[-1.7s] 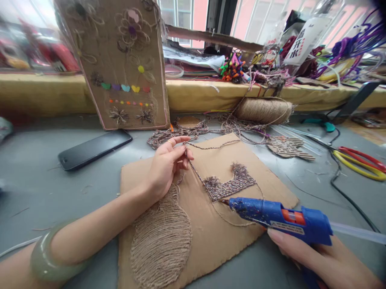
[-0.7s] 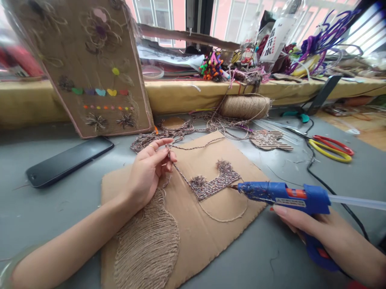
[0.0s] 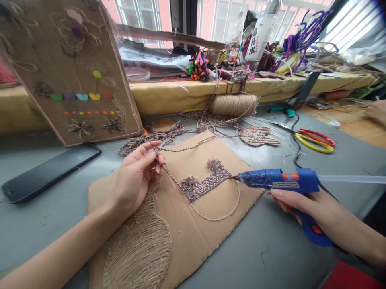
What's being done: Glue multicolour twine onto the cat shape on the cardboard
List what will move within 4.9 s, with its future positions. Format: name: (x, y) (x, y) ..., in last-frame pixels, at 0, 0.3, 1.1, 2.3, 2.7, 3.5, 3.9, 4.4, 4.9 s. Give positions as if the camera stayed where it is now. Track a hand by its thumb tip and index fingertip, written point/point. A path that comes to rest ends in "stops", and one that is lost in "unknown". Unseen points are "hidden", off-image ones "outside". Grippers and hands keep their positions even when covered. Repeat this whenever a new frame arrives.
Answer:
blue hot glue gun: (282, 182) (286, 181) (271, 193) (311, 132) (271, 143) stops
multicolour twine strand: (162, 165) (162, 165) (162, 165) (166, 166) (170, 166) (206, 199) (201, 195) stops
left hand: (160, 154)/(161, 143) (159, 153)/(161, 143) (160, 153)/(161, 143) (170, 150)/(167, 153) (173, 154)/(169, 157) (175, 205)/(187, 206) (180, 214)/(190, 209) (178, 214)/(188, 209) (180, 210)/(187, 212)
right hand: (270, 187)/(284, 205) (272, 184)/(288, 203) (259, 208)/(249, 201) (298, 141)/(299, 139) (275, 145)/(274, 139) (215, 209)/(210, 203) (205, 193)/(208, 200) stops

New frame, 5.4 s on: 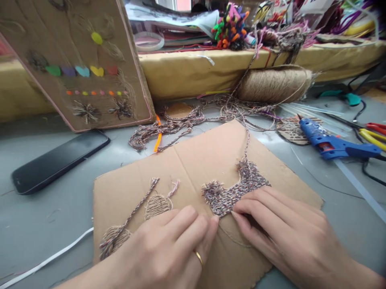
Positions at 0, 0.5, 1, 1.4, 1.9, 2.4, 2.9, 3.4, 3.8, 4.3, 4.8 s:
multicolour twine strand: (232, 211) (231, 211) (233, 209) (256, 207) (278, 188) (274, 182) (279, 176) (281, 182) (286, 177) (281, 180) (278, 168)
left hand: (205, 238)/(207, 236) (209, 244)/(216, 232) (213, 241)/(217, 226) (214, 237)/(224, 219) (202, 232)/(221, 217) (202, 236)/(219, 217) (260, 215)/(266, 198) (256, 211)/(264, 192) (256, 216)/(264, 195) (223, 234)/(242, 211) (217, 234)/(233, 211)
right hand: (239, 211)/(238, 214) (239, 211)/(237, 214) (241, 214)/(236, 214) (278, 206)/(269, 210) (283, 185)/(283, 188) (275, 178)/(275, 183) (288, 180)/(278, 182) (307, 205)/(276, 190) (312, 201)/(276, 184) (305, 199)/(266, 187) (270, 199)/(249, 195)

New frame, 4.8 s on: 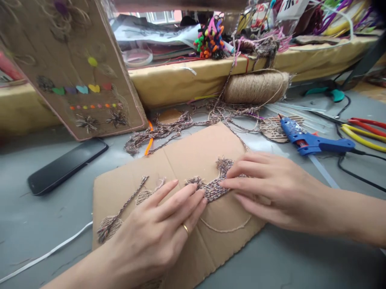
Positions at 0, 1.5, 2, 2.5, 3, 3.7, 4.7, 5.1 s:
multicolour twine strand: (244, 165) (231, 166) (221, 161) (211, 158) (208, 160) (247, 179) (256, 177) (262, 178)
left hand: (190, 222)/(207, 203) (170, 230)/(187, 211) (170, 230)/(187, 210) (167, 228)/(185, 213) (165, 226)/(182, 215) (167, 233)/(188, 213) (245, 188)/(243, 182) (240, 178)/(249, 179)
right hand: (237, 192)/(222, 189) (212, 219)/(195, 216) (202, 219)/(208, 225) unknown

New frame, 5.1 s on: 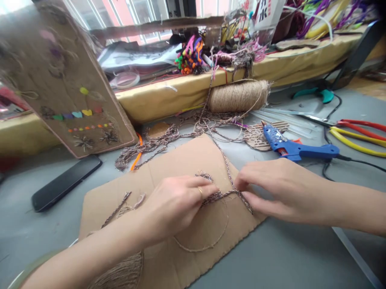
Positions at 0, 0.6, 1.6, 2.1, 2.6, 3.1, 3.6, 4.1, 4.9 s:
multicolour twine strand: (235, 191) (243, 176) stops
cardboard sheet with twine cat shapes: (175, 210) (175, 210) (175, 210) (175, 210) (175, 210) (175, 210) (175, 210) (181, 206) (182, 206)
left hand: (211, 193)/(222, 192) (151, 203)/(152, 203) (170, 196)/(169, 194) (173, 205)/(175, 200) (141, 173)/(142, 178) (172, 185)/(175, 188) (152, 133)/(160, 138) (173, 182)/(173, 182) (179, 176)/(179, 178)
right hand: (246, 191)/(242, 194) (219, 184)/(218, 181) (218, 162)/(218, 161) (182, 193)/(183, 198) (173, 202)/(171, 190) (182, 155)/(196, 162) (237, 169)/(239, 169) (207, 162)/(210, 158) (203, 158)/(205, 153)

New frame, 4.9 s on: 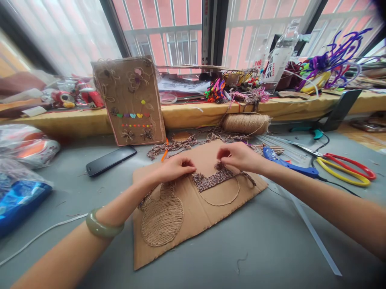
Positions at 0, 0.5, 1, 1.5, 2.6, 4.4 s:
cardboard sheet with twine cat shapes: (193, 194) (192, 193) (192, 193) (192, 195) (184, 199) (184, 199)
left hand: (197, 169)/(195, 172) (196, 170)/(195, 172) (196, 169)/(196, 172) (195, 170)/(195, 172) (174, 148)/(175, 149) (193, 137)/(191, 149)
right hand: (216, 159)/(217, 157) (221, 170)/(227, 173) (218, 168)/(224, 165) (217, 164)/(221, 163) unknown

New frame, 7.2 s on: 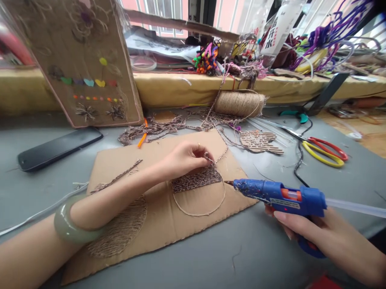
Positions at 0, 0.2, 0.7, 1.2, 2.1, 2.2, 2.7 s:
blue hot glue gun: (283, 197) (278, 195) (281, 197) (283, 197) (270, 204) (268, 205) (258, 211)
multicolour twine strand: (213, 164) (209, 161) (208, 162) (206, 161) (204, 161) stops
right hand: (271, 208)/(269, 209) (266, 208)/(259, 201) (270, 212)/(264, 195) (272, 215)/(270, 199) unknown

